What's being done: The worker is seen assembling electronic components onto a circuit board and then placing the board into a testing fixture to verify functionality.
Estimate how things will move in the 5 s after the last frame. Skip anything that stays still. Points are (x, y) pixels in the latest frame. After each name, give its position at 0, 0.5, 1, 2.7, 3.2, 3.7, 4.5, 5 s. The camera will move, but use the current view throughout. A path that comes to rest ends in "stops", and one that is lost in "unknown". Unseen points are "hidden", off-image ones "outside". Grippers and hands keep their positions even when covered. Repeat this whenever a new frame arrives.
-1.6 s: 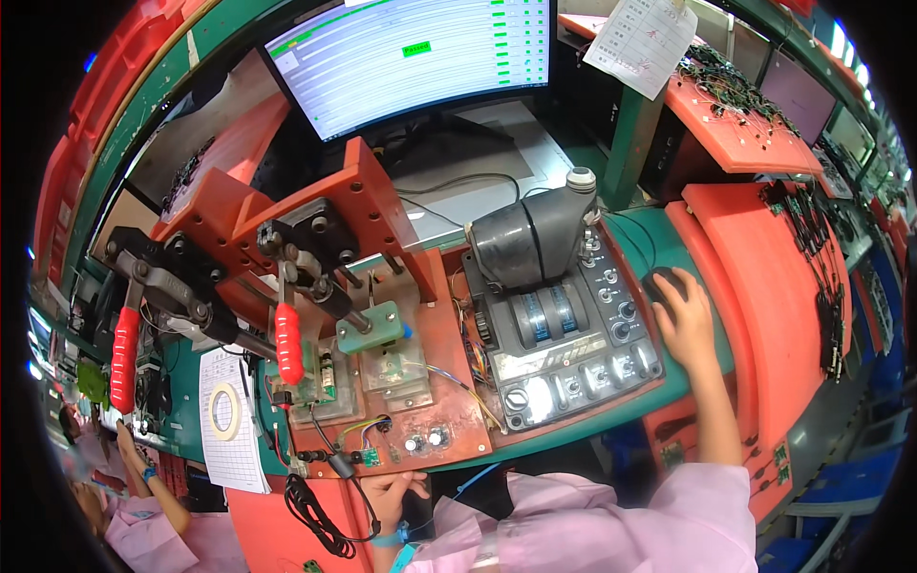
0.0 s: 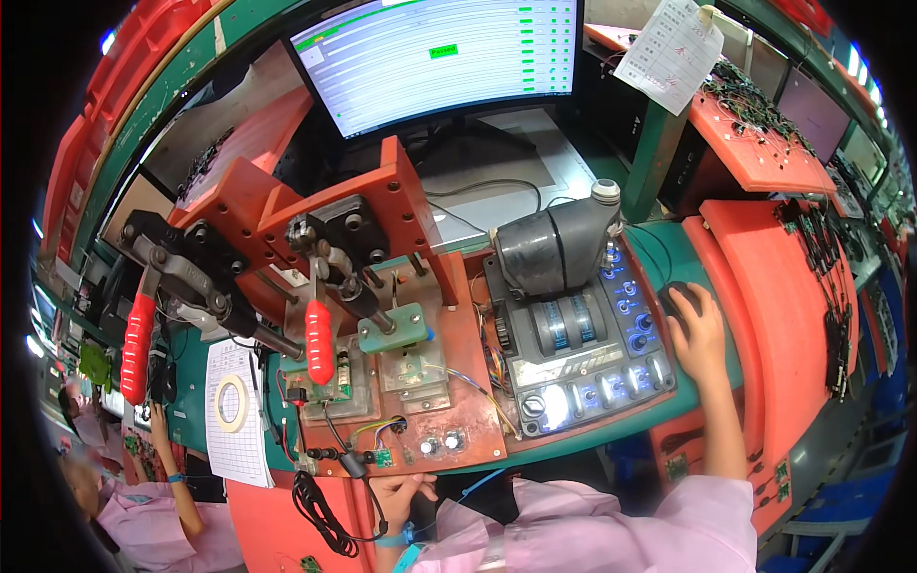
coiled black cable: (322, 516) (322, 516) (322, 516) (322, 516) (322, 516) (322, 516) (333, 511) (361, 536)

